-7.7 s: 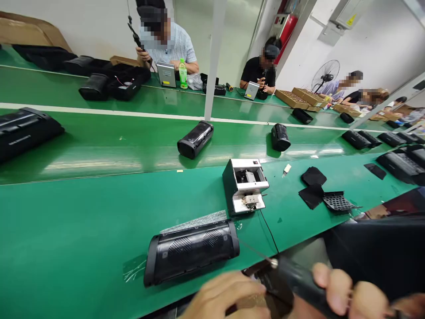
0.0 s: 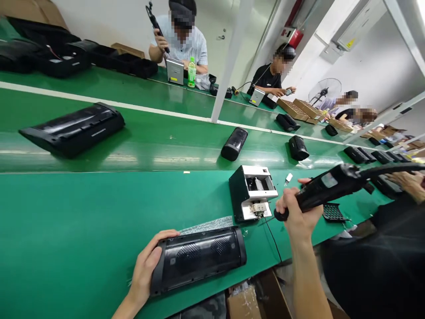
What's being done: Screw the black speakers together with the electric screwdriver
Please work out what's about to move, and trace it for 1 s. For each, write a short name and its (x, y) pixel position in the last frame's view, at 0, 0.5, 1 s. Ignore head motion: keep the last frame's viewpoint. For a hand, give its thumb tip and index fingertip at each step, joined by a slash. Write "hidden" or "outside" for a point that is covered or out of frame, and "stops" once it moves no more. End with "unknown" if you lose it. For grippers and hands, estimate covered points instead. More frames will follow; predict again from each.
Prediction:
black electric screwdriver: (322, 190) (175, 200) (151, 202)
left hand: (159, 244)/(174, 238) (161, 254)/(180, 239) (164, 252)/(180, 240)
right hand: (286, 188)/(300, 183) (126, 215)/(163, 167) (119, 213)/(136, 178)

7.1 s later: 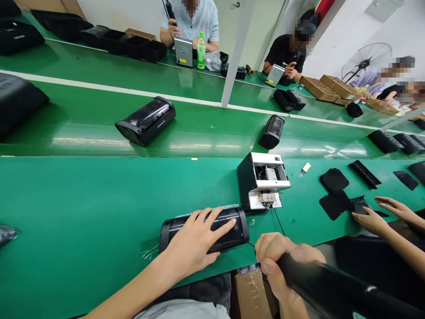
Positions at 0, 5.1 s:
black electric screwdriver: (332, 288) (298, 279)
black speaker: (205, 232) (209, 222)
left hand: (213, 252)/(233, 222) (207, 246)/(218, 210)
right hand: (263, 253)/(283, 257) (238, 254)/(263, 237)

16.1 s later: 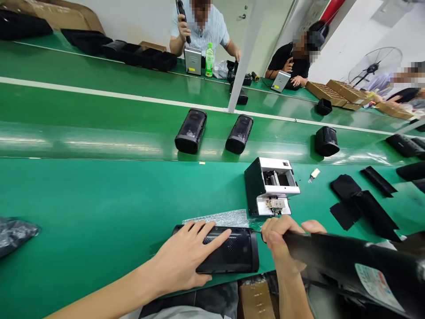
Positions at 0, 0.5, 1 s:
black electric screwdriver: (345, 264) outside (411, 268)
left hand: (203, 278)/(229, 233) (210, 256)/(224, 229) (176, 241)/(187, 218)
right hand: (267, 230)/(297, 223) (339, 188)/(382, 177) (344, 229)/(370, 212)

